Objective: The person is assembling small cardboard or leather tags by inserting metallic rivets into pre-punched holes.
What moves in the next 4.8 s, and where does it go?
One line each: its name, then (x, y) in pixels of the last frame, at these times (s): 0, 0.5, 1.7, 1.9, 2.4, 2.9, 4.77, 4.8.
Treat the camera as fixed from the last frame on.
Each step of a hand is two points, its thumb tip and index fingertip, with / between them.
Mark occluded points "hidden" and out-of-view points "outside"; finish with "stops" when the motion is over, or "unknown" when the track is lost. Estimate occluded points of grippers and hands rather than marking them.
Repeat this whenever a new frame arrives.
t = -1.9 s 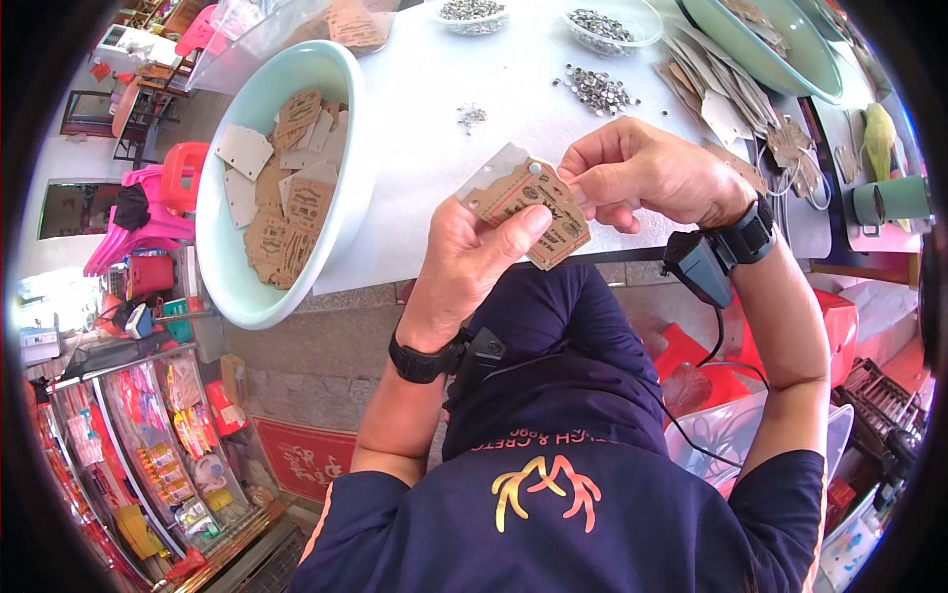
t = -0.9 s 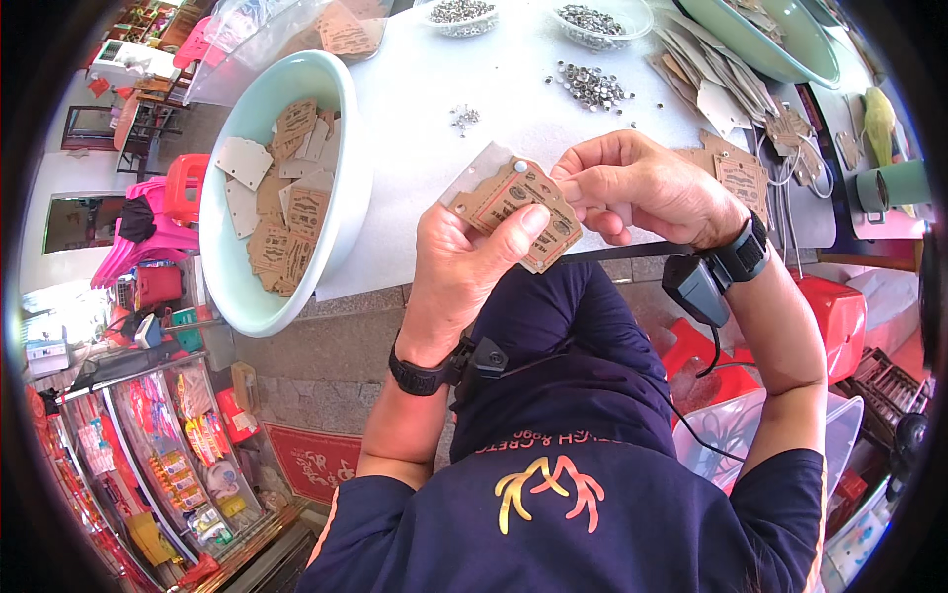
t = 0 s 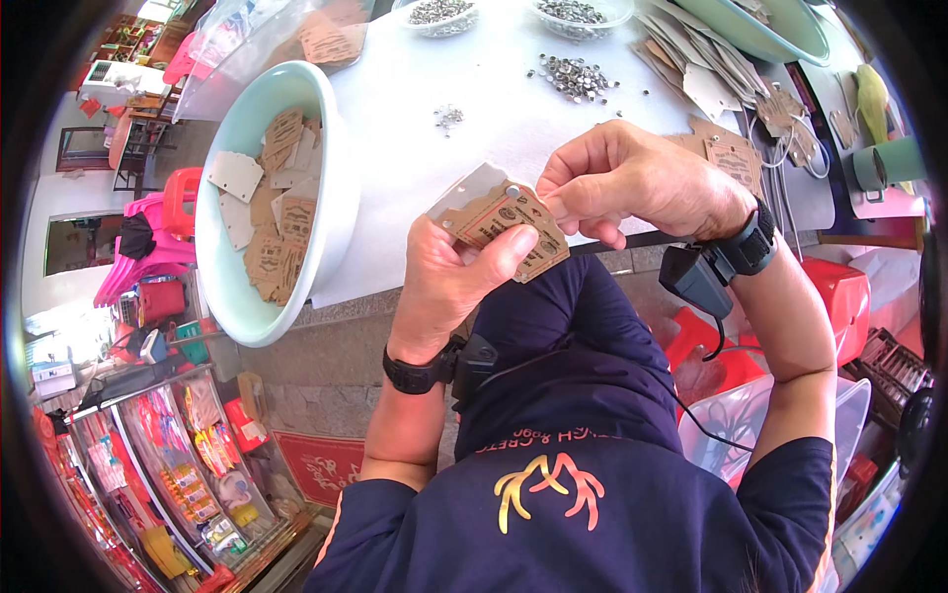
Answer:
brown printed tag stack with translucent backing: (499, 221) (491, 212) (495, 210) (493, 209) (489, 211) (489, 214) (489, 193) (488, 193)
left hand: (524, 232)/(531, 197) (517, 219)/(515, 185) (516, 219)/(510, 186) (509, 219)/(509, 187) (497, 220)/(505, 185) (503, 225)/(504, 188) (513, 196)/(511, 166) (513, 195)/(512, 166)
right hand: (554, 203)/(551, 221) (550, 220)/(533, 204) (548, 192)/(540, 206) (537, 197)/(533, 205) (532, 197)/(531, 206) (538, 202)/(536, 210) (543, 186)/(535, 191) (545, 182)/(535, 191)

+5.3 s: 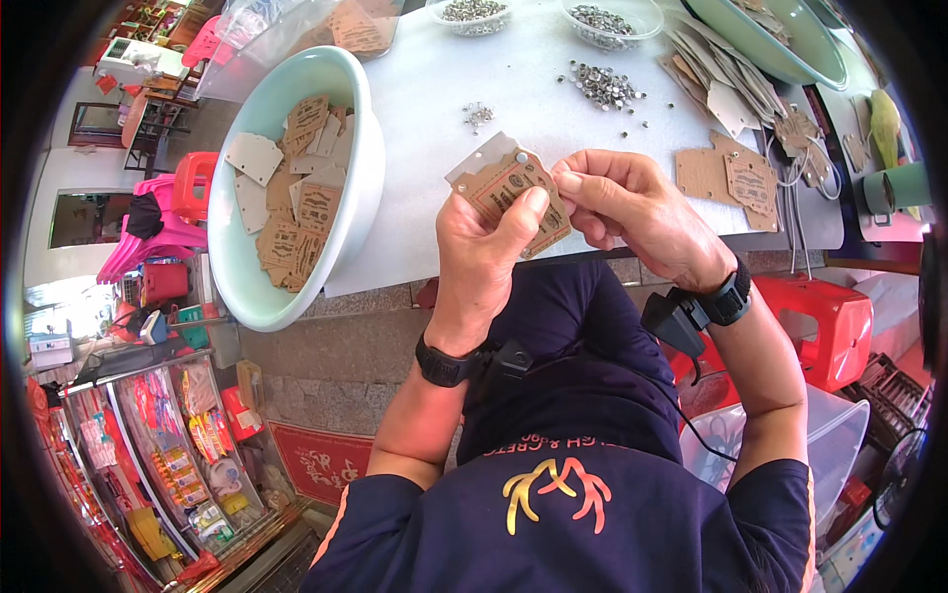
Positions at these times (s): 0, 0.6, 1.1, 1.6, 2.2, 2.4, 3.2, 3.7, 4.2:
brown printed tag stack with translucent backing: (508, 193) (513, 183) (515, 184) (507, 205) (506, 214) (504, 215) (504, 209) (505, 206) (518, 207)
left hand: (537, 194)/(538, 172) (538, 183)/(539, 157) (533, 187)/(542, 162) (534, 190)/(542, 182) (523, 202)/(530, 188) (521, 205)/(529, 187) (519, 202)/(531, 181) (521, 199)/(535, 181) (536, 198)/(549, 186)
right hand: (568, 174)/(557, 202) (567, 185)/(556, 185) (573, 187)/(569, 188) (563, 202)/(561, 222) (560, 217)/(562, 214) (585, 183)/(584, 185) (636, 134)/(644, 135) (634, 141)/(643, 137) (592, 200)/(598, 191)

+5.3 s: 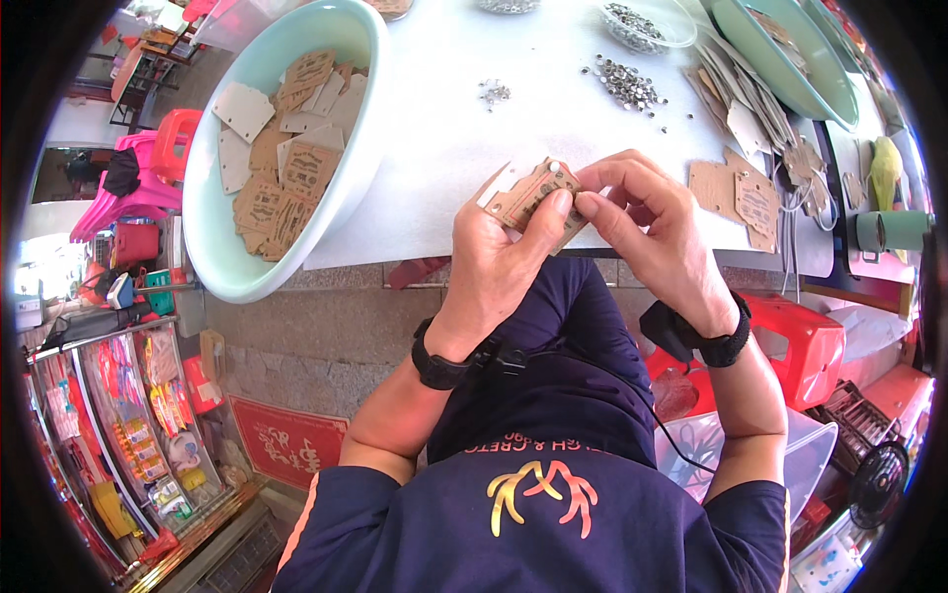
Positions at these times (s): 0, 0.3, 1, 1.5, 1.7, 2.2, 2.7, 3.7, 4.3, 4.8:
brown printed tag stack with translucent backing: (532, 202) (532, 201) (519, 193) (510, 177) (482, 190) (484, 205) (486, 204) (487, 182) (487, 161) (492, 152)
small silver rivet cap: hidden hidden (563, 182) (554, 166) (525, 180) (521, 197) (522, 195) (528, 171) (527, 147) (528, 134)
left hand: (565, 197)/(568, 184) (561, 205)/(566, 189) (535, 185)/(551, 169) (539, 207)/(541, 168) (523, 230)/(511, 177) (516, 243)/(505, 187) (519, 243)/(508, 188) (526, 219)/(514, 169) (527, 197)/(519, 156) (530, 183)/(527, 147)
right hand: (586, 201)/(587, 189) (586, 211)/(589, 199) (593, 184)/(571, 187) (572, 203)/(568, 219) (553, 199)/(556, 217) (519, 99)/(519, 94) (511, 105)/(506, 99) (588, 170)/(601, 161) (591, 163)/(608, 162) (589, 176)/(591, 172)

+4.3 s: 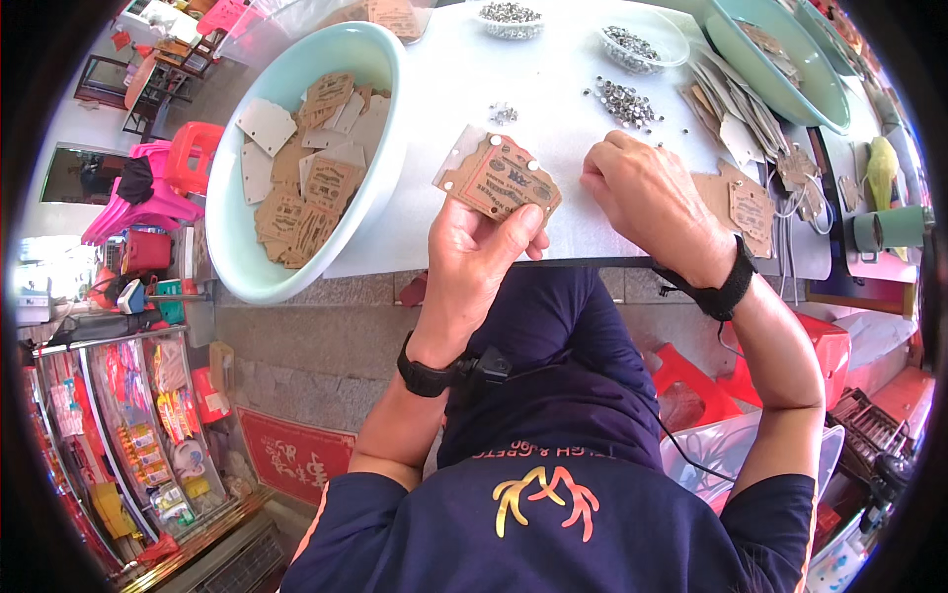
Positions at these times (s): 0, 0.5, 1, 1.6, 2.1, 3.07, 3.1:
brown printed tag stack with translucent backing: (498, 178) (502, 169) (521, 167) (521, 168) (517, 167) stops
small silver rivet cap: (533, 165) (534, 152) (553, 152) (552, 153) (553, 154) (540, 149) (539, 149)
left hand: (534, 210)/(527, 173) (536, 197)/(534, 164) (550, 198)/(553, 164) (552, 202)/(554, 165) (552, 200)/(543, 154) (556, 194)/(562, 179) (555, 193)/(561, 178)
right hand: (594, 179)/(609, 178) (591, 191)/(594, 188) (585, 198)/(571, 203) (591, 197)/(573, 208) (588, 191)/(571, 203) (625, 161)/(627, 160) (642, 151)/(644, 148)

